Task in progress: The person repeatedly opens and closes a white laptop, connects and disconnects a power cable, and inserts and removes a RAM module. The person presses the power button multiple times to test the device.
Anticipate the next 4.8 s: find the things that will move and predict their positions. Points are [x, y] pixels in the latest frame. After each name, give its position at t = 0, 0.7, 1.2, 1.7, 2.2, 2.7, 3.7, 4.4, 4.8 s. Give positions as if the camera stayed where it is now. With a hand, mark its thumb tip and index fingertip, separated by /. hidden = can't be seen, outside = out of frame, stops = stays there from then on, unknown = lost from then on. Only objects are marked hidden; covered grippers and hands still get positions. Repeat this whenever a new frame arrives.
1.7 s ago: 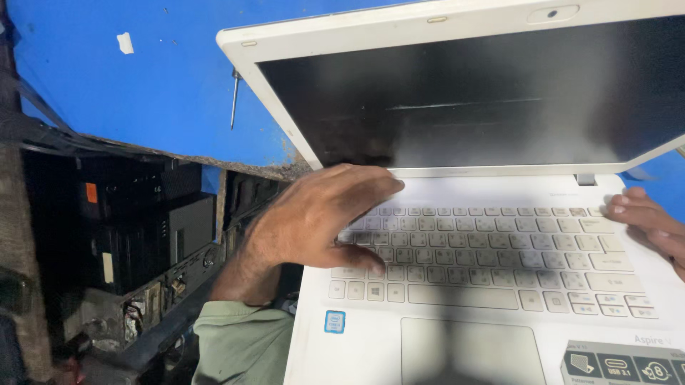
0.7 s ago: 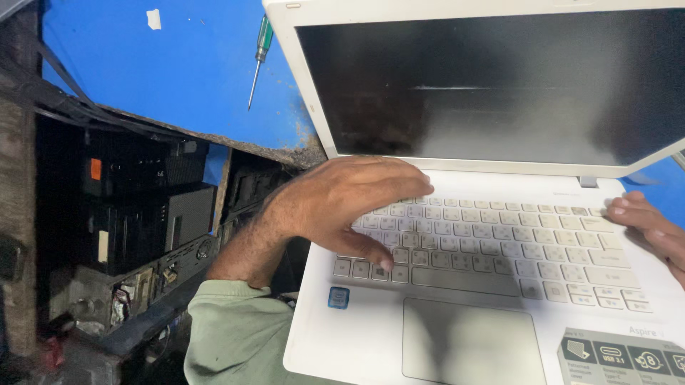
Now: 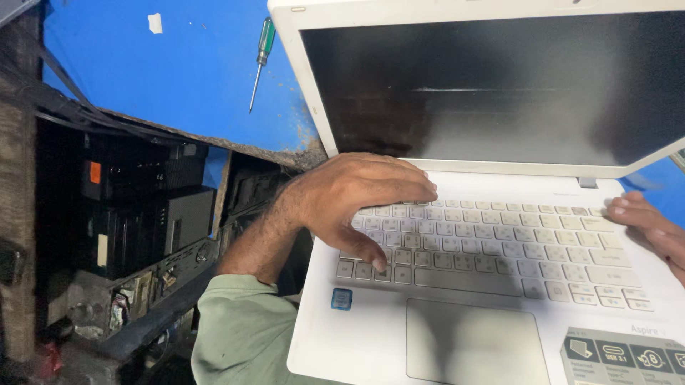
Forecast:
left hand: [378, 274]/[429, 195] [378, 273]/[431, 194] [381, 272]/[433, 194] [381, 272]/[433, 192] [383, 272]/[433, 194] [380, 272]/[432, 195] [380, 273]/[433, 195] [382, 270]/[432, 192] [348, 265]/[392, 187]
right hand: [587, 278]/[628, 226] [585, 286]/[644, 230] [590, 284]/[644, 230] [591, 278]/[646, 226] [588, 283]/[647, 229] [588, 280]/[643, 229] [586, 278]/[647, 227] [587, 267]/[642, 224] [597, 262]/[645, 222]

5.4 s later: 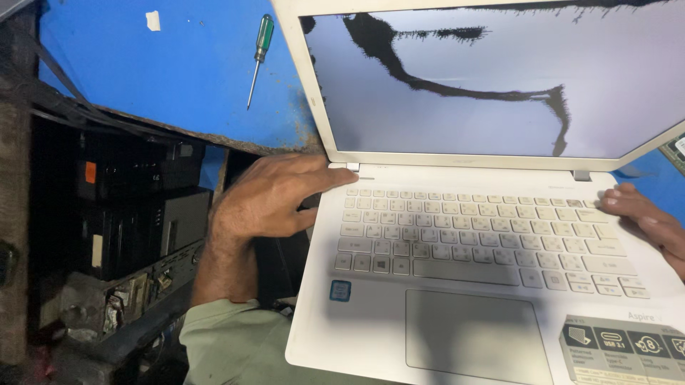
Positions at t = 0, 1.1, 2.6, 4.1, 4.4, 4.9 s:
white Acer laptop: [479, 185] [478, 173] [501, 92] [453, 115] stops
green RAM module: [674, 153] [674, 153] [674, 153] [387, 228] [370, 216] [357, 209]
left hand: [319, 209]/[349, 175] [350, 200]/[364, 171] [313, 157]/[311, 150] [366, 240]/[362, 233] [343, 209]/[332, 213] [329, 202]/[326, 200]
right hand: [586, 273]/[642, 217] [626, 225]/[618, 196] outside [385, 248]/[392, 236] [355, 238]/[365, 228] [346, 227]/[355, 221]

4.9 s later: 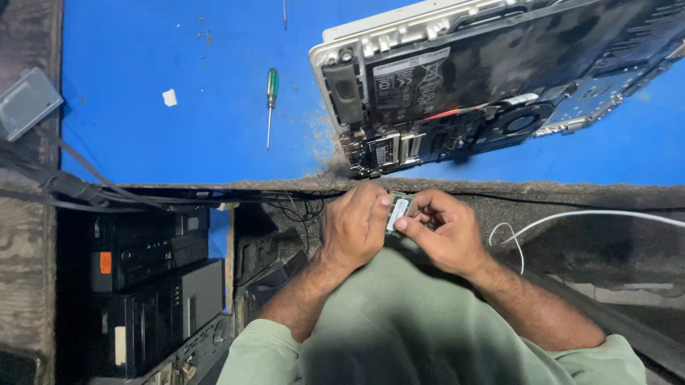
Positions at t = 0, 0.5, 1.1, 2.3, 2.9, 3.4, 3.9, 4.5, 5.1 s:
green RAM module: [398, 213] [400, 203] [431, 197] [417, 148] [413, 149] [417, 150] [418, 150] [416, 151] [412, 150]
black power cable: hidden hidden hidden [314, 165] [315, 166] [319, 167] [334, 183] [337, 189] [325, 188]
left hand: [388, 195]/[382, 197] [384, 198]/[382, 198] [366, 200]/[369, 210] [334, 149]/[330, 140] [339, 149]/[333, 142] [343, 151]/[337, 143] [362, 166]/[333, 117] [367, 175]/[329, 122] [355, 177]/[328, 118]
right hand: [402, 223]/[409, 215] [407, 213]/[411, 203] [439, 200]/[445, 191] [437, 153]/[445, 140] [433, 151]/[440, 140] [434, 149]/[443, 140] [431, 151]/[443, 144] [427, 153]/[442, 150] [423, 153]/[451, 155]

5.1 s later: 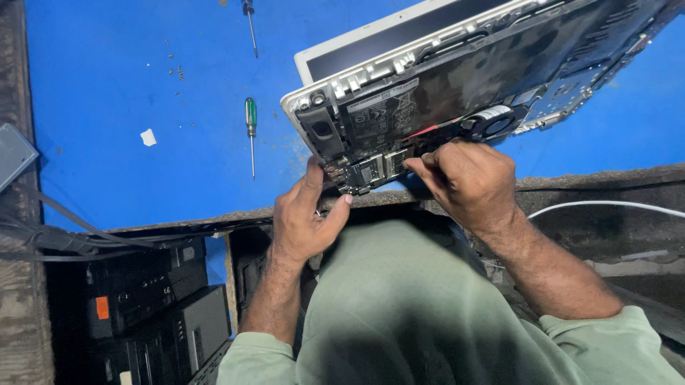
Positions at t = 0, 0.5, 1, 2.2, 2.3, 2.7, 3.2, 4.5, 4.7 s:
white Acer laptop: [462, 94] [452, 92] [452, 92] [479, 91] [482, 91] [486, 94] [503, 89] [474, 91] [475, 90]
black power cable: [319, 214] [291, 213] [330, 206] [362, 205] [362, 204] [361, 207] [390, 209] [356, 200] [360, 200]
left hand: [347, 197]/[312, 148] [294, 218]/[290, 193] [338, 208]/[328, 196] [345, 195]/[333, 185] [345, 195]/[333, 185] [347, 197]/[333, 183] [357, 177]/[316, 115] [324, 190]/[335, 152] [328, 189]/[334, 149]
right hand: [409, 166]/[435, 166] [492, 148]/[513, 142] [622, 122]/[606, 118] [561, 141]/[630, 88] [562, 141]/[631, 89] [568, 145]/[633, 90] outside/[660, 40] [672, 133]/[632, 65] [674, 133]/[631, 64]

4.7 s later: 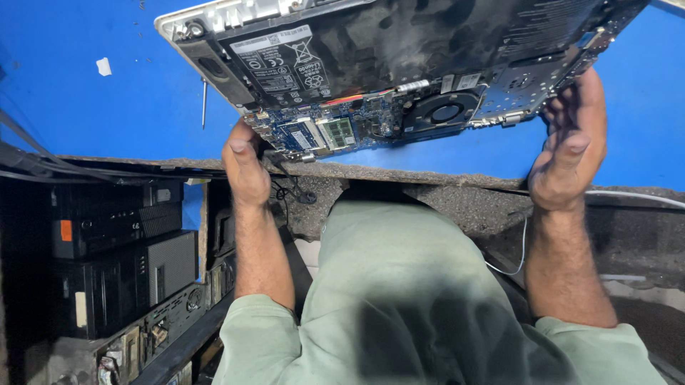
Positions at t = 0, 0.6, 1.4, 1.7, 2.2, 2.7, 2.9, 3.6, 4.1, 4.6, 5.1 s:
white Acer laptop: [405, 64] [402, 61] [407, 124] [419, 138] [424, 152] [430, 152] [422, 148] [401, 119] [397, 88] [409, 114] [428, 142]
left hand: [232, 145]/[263, 106] [185, 120]/[219, 57] [213, 297]/[244, 199] [282, 248]/[272, 192] [303, 193]/[305, 151] [279, 180]/[297, 160] [270, 175]/[286, 150] [240, 123]/[283, 116] [240, 106]/[273, 97] [254, 147]/[288, 125] [307, 221]/[342, 138]
right hand: [583, 144]/[575, 62] [595, 136]/[576, 65] [637, 187]/[610, 82] [619, 214]/[595, 142] [599, 189]/[579, 178] [594, 178]/[579, 196] [622, 139]/[588, 151] [675, 148]/[593, 71] outside/[599, 35] [656, 128]/[582, 83] [612, 168]/[574, 177]

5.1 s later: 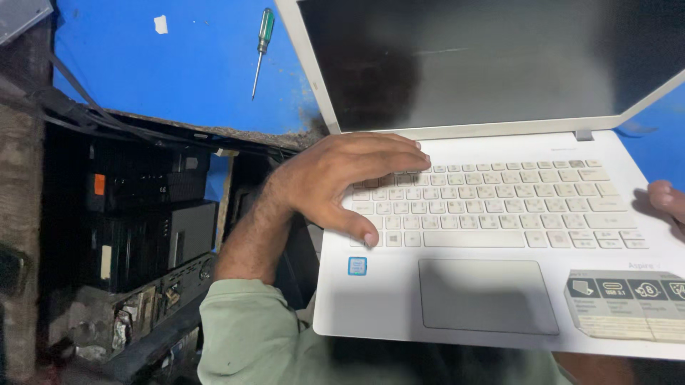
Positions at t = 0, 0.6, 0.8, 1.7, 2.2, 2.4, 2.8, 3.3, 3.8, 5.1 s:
left hand: [374, 246]/[417, 159] [387, 242]/[425, 158] [387, 239]/[425, 147] stops
right hand: [684, 217]/[634, 218] [653, 227]/[631, 234] [645, 232]/[623, 237] [627, 211]/[609, 221] [626, 212]/[597, 225] [606, 243]/[643, 205] [616, 289]/[646, 217] [614, 291]/[647, 219] [612, 293]/[647, 219] [608, 292]/[642, 221]

